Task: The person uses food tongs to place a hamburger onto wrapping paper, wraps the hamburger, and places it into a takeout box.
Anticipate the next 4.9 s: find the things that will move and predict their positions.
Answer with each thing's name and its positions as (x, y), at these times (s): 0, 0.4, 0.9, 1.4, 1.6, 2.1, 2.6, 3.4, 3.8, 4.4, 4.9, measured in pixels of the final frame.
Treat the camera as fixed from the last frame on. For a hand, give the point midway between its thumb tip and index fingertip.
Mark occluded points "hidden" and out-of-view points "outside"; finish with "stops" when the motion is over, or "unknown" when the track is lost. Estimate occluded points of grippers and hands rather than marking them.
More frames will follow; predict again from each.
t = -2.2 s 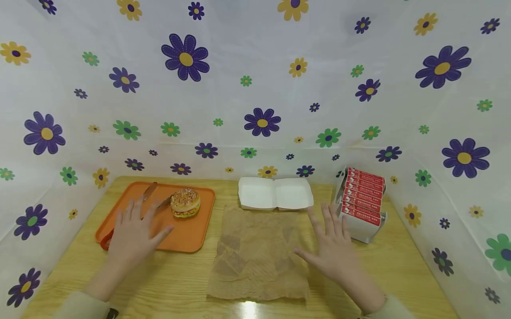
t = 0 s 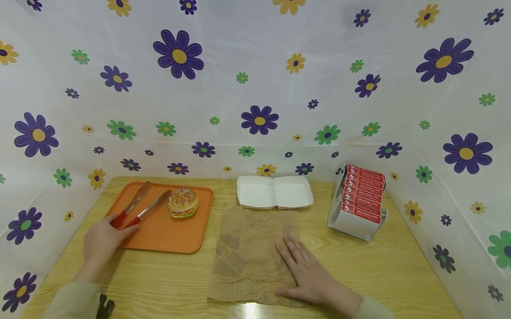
red-handled metal tongs: (131, 215) (127, 218) (134, 223) (140, 226) (144, 228) (147, 229) stops
left hand: (134, 221) (129, 223) (137, 229) (141, 234) (144, 235) (149, 236) stops

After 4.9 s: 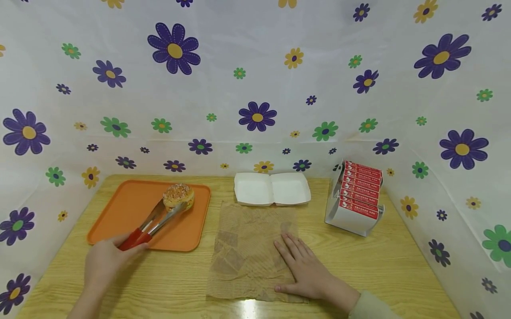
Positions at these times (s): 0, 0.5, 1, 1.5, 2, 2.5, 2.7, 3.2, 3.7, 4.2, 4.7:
red-handled metal tongs: (146, 229) (156, 227) (184, 232) (205, 248) (208, 248) (210, 256) (211, 257) (213, 260) (219, 260) (202, 244) (183, 222)
sesame-bun hamburger: (179, 198) (193, 191) (228, 201) (251, 226) (255, 235) (255, 238) (255, 238) (254, 239) (261, 242) stops
left hand: (146, 237) (154, 233) (183, 239) (203, 252) (203, 255) (205, 261) (208, 263) (211, 265) (216, 265) (201, 249) (183, 227)

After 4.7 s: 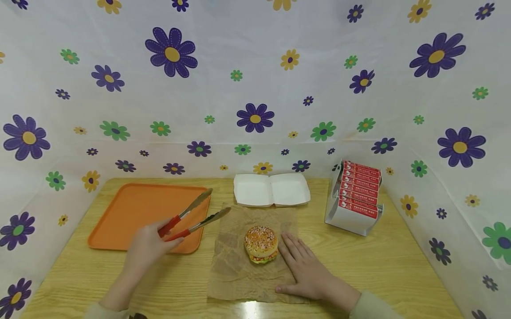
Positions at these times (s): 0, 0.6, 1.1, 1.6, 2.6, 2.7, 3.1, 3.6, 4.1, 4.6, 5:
red-handled metal tongs: (183, 224) (167, 217) stops
left hand: (183, 229) (169, 221) (166, 223) (166, 219) (205, 205) (209, 206) (222, 208) (229, 208) (238, 215) (251, 221) (263, 235)

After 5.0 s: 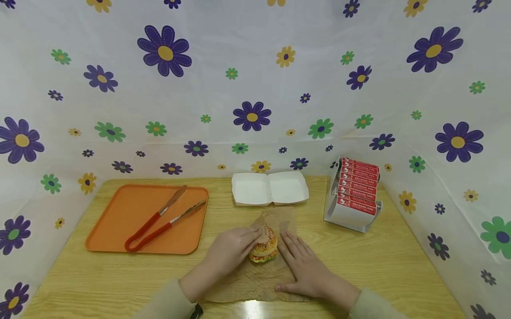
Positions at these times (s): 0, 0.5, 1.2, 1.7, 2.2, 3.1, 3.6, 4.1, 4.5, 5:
brown wrapping paper: (256, 266) (259, 267) (260, 263) (260, 263) (259, 263) (256, 247) (254, 246) (260, 246) stops
left hand: (262, 234) (265, 245) (262, 243) (261, 242) (260, 241) (250, 243) (253, 227) (261, 244) stops
right hand: (276, 259) (275, 259) (283, 261) (289, 270) (287, 261) (267, 222) stops

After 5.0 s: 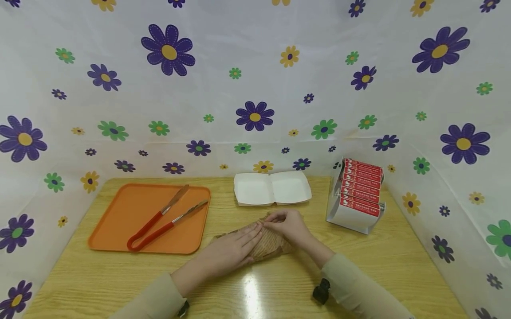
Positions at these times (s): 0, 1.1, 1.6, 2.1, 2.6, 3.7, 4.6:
brown wrapping paper: (263, 244) (264, 240) (266, 239) (265, 239) (264, 237) (257, 246) (251, 248)
right hand: (266, 221) (302, 215) (301, 218) (291, 223) (288, 212) (262, 223) (253, 242)

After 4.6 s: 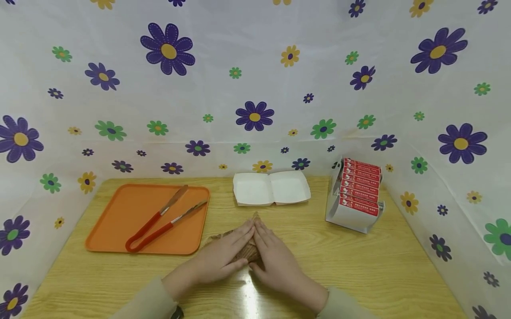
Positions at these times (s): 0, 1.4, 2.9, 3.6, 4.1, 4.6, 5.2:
left hand: (253, 240) (242, 245) (221, 242) (245, 226) (257, 221) (260, 219) (262, 219)
right hand: (253, 242) (261, 240) (262, 239) (262, 239) stops

